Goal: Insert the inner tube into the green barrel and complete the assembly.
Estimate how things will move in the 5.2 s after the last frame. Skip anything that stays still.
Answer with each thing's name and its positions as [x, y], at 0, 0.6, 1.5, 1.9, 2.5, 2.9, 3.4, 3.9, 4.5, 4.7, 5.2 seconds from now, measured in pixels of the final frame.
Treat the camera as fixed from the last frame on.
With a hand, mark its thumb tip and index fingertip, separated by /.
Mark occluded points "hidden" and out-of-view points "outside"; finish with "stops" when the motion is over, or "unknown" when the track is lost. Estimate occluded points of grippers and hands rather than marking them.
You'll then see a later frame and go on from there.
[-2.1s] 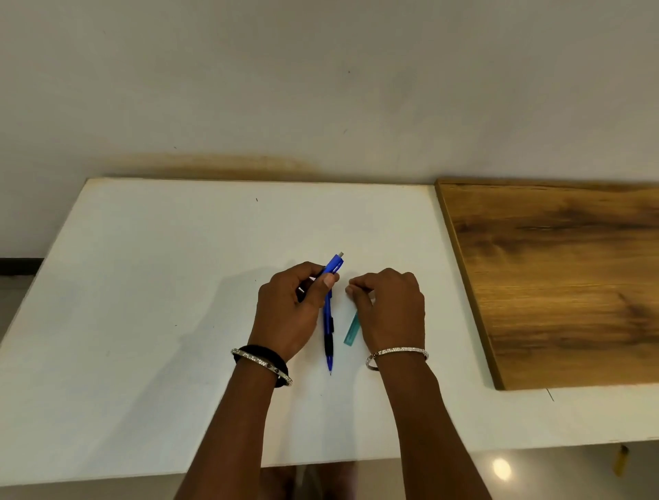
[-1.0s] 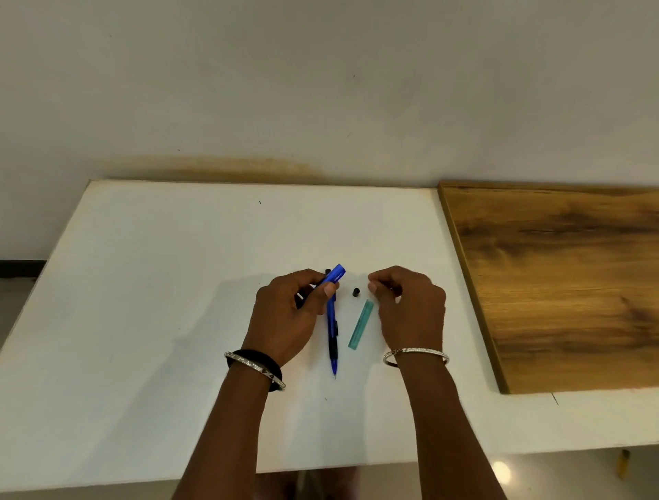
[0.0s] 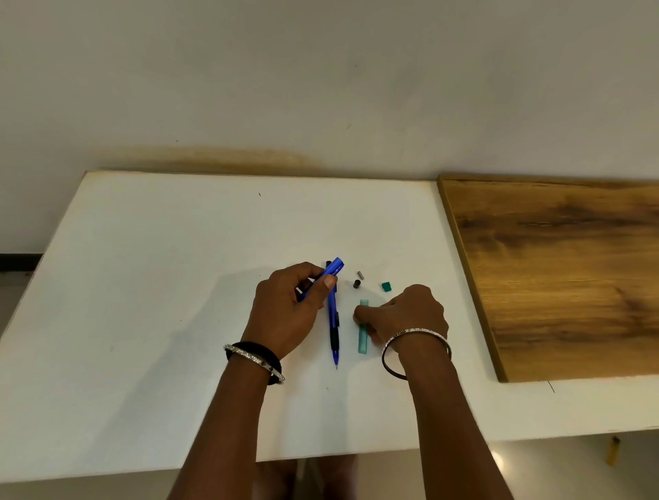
blue mechanical pencil: [311, 287] [319, 300] [302, 281] [297, 281] [296, 280] [301, 283] [297, 279] [301, 283] [300, 283] [298, 282] [292, 282]
teal translucent lead case: [364, 327] [365, 295] [362, 282] [357, 275] [355, 275] [356, 278] [353, 273] [354, 277] [354, 275] [352, 275] [349, 272]
left hand: [328, 272]/[329, 273] [361, 294]/[352, 292] [340, 269]/[336, 267] [333, 264]/[331, 256] [330, 263]/[328, 256] [336, 265]/[336, 254] [332, 261]/[330, 252] [335, 262]/[333, 252] [334, 260]/[333, 253] [331, 260]/[330, 254] [325, 260]/[325, 254]
right hand: [349, 306]/[386, 311] [361, 277]/[368, 293] [380, 286]/[372, 277] [377, 286]/[370, 275] [376, 284]/[372, 278] [374, 291]/[368, 278] [373, 285]/[368, 275] [373, 286]/[365, 277] [374, 287]/[367, 276] [374, 285]/[369, 277] [379, 278]/[372, 271]

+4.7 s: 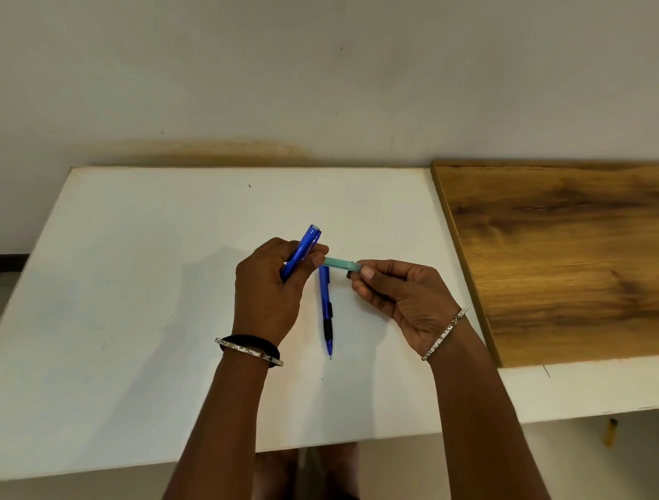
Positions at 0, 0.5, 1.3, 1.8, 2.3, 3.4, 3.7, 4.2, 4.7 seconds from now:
blue mechanical pencil: [286, 272] [281, 273] [277, 271] [279, 272] [282, 272] [278, 263] [276, 264] [258, 263] [256, 268]
teal translucent lead case: [340, 264] [337, 261] [334, 260] [336, 260] [340, 263] [336, 257] [333, 256] [316, 252] [312, 258]
left hand: [319, 250]/[319, 243] [313, 250]/[313, 244] [309, 250]/[312, 246] [312, 251]/[315, 247] [317, 253]/[318, 249] [316, 238]/[310, 224] [311, 236]/[304, 225] [290, 235]/[283, 229] [287, 242]/[285, 240]
right hand: [364, 274]/[359, 266] [369, 266]/[362, 259] [367, 270]/[362, 254] [368, 267]/[365, 255] [369, 262]/[362, 251] [354, 274]/[345, 264] [356, 274]/[345, 262] [355, 277]/[341, 259] [355, 274]/[348, 250]

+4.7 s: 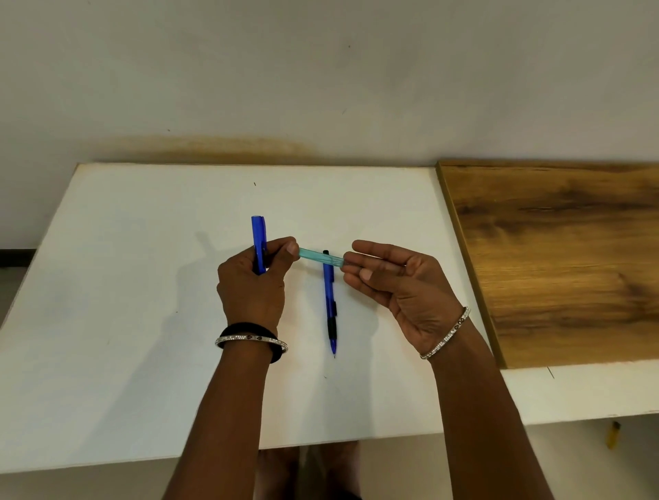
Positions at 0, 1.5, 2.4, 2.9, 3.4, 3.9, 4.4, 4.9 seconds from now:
blue mechanical pencil: [262, 267] [267, 270] [256, 272] [266, 269] [265, 268] [272, 268] [289, 273] [289, 274]
teal translucent lead case: [318, 257] [327, 257] [313, 255] [326, 256] [326, 255] [334, 259] [345, 264] [345, 267]
thin pencil lead: hidden [342, 256] [358, 247] [347, 256] [345, 256] [346, 258] [350, 255] [349, 260]
left hand: [293, 241]/[290, 239] [300, 242]/[299, 246] [287, 248]/[291, 254] [297, 245]/[299, 250] [297, 241]/[297, 244] [305, 245]/[305, 246] [315, 258]/[324, 255] [316, 258]/[323, 254]
right hand: [361, 274]/[354, 249] [365, 259]/[366, 248] [381, 257]/[382, 245] [369, 261]/[368, 250] [369, 261]/[368, 251] [369, 261]/[369, 250] [376, 258]/[377, 248] [374, 259]/[374, 250]

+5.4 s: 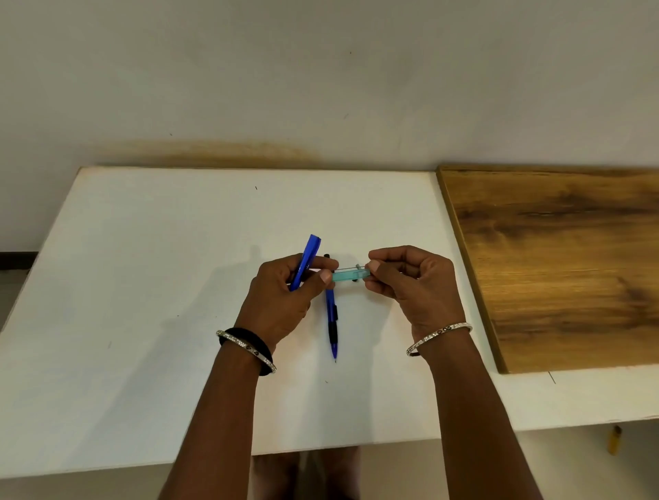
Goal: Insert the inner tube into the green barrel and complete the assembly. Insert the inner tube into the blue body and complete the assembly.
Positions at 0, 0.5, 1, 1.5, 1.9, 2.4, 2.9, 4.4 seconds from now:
blue mechanical pencil: [295, 282] [295, 283] [294, 280] [292, 281] [291, 281] [287, 278] [283, 276] [301, 280]
teal translucent lead case: [349, 274] [348, 275] [349, 269] [345, 270] [343, 272] [339, 262] [333, 258] [373, 312]
thin pencil lead: [350, 268] [350, 268] [352, 259] [349, 259] [348, 263] [340, 252] [337, 246] [358, 258]
left hand: [326, 268]/[332, 262] [329, 268]/[333, 275] [324, 263]/[329, 265] [321, 264]/[327, 265] [322, 264]/[326, 266] [317, 259]/[325, 259] [310, 257]/[318, 256] [339, 264]/[335, 264]
right hand: [373, 264]/[373, 256] [372, 264]/[371, 253] [385, 262]/[378, 249] [375, 267]/[379, 250] [369, 270]/[374, 252] [364, 264]/[355, 234] [365, 256]/[359, 229] [369, 283]/[378, 278]

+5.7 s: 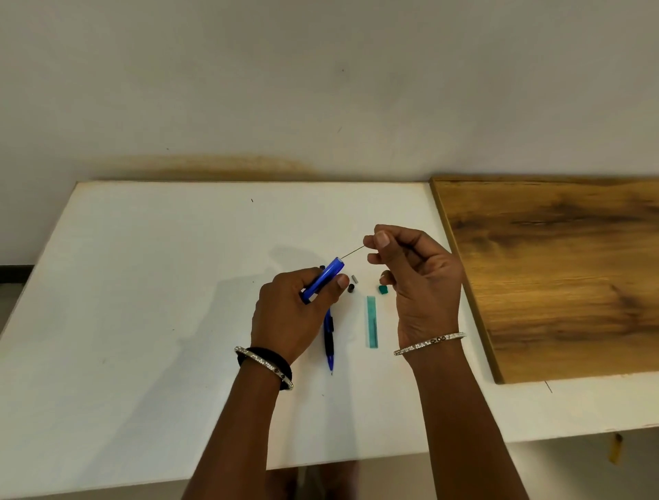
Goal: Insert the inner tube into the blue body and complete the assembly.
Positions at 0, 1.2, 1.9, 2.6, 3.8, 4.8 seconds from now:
blue mechanical pencil: [310, 294] [295, 285] [297, 289] [304, 291] [300, 291] [315, 285]
small black pencil cap: [351, 288] [351, 288] [351, 288] [351, 288] [358, 256] [353, 255]
small grey eraser plug: [354, 279] [352, 278] [346, 252] [344, 262] [340, 260] hidden
left hand: [345, 271]/[337, 288] [321, 265]/[326, 261] [325, 275]/[325, 264] [331, 279]/[329, 263] [329, 277]/[323, 257] [337, 273]/[338, 256]
right hand: [384, 232]/[382, 226] [358, 278]/[355, 260] [353, 250]/[353, 241] [352, 259]/[348, 255] [359, 259]/[360, 247] [336, 265]/[335, 248]

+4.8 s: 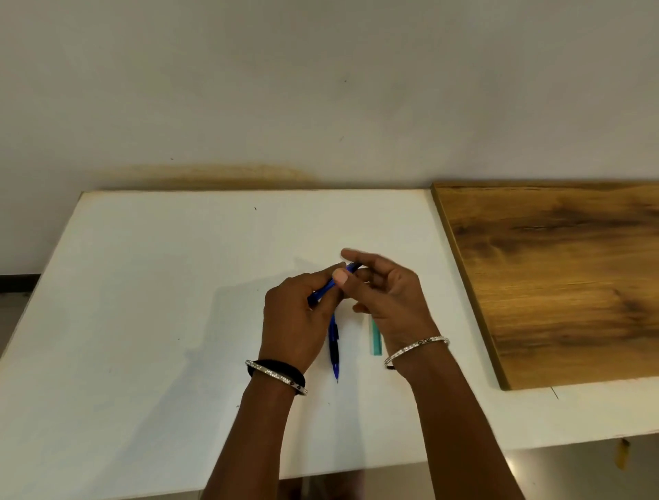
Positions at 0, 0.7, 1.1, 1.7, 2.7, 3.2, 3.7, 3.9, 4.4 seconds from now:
blue mechanical pencil: [320, 294] [432, 288] [433, 292] [430, 293] [432, 290] [432, 289] [433, 289] [429, 290] [436, 291]
small black pencil cap: [358, 264] [486, 264] [492, 271] [488, 272] [491, 270] [490, 267] [491, 266] [487, 269] [494, 268]
left hand: [342, 282]/[342, 265] [365, 309]/[376, 300] [368, 313]/[382, 309] [361, 312]/[375, 309] [361, 312]/[375, 309] [361, 312]/[375, 307] [361, 312]/[375, 309] [364, 311]/[376, 309] [358, 309]/[370, 317]
right hand: [341, 274]/[340, 258] [486, 248]/[455, 287] [479, 253]/[463, 289] [474, 254]/[463, 290] [477, 251]/[465, 290] [478, 248]/[465, 289] [479, 248]/[464, 288] [474, 249]/[462, 288] [483, 250]/[463, 290]

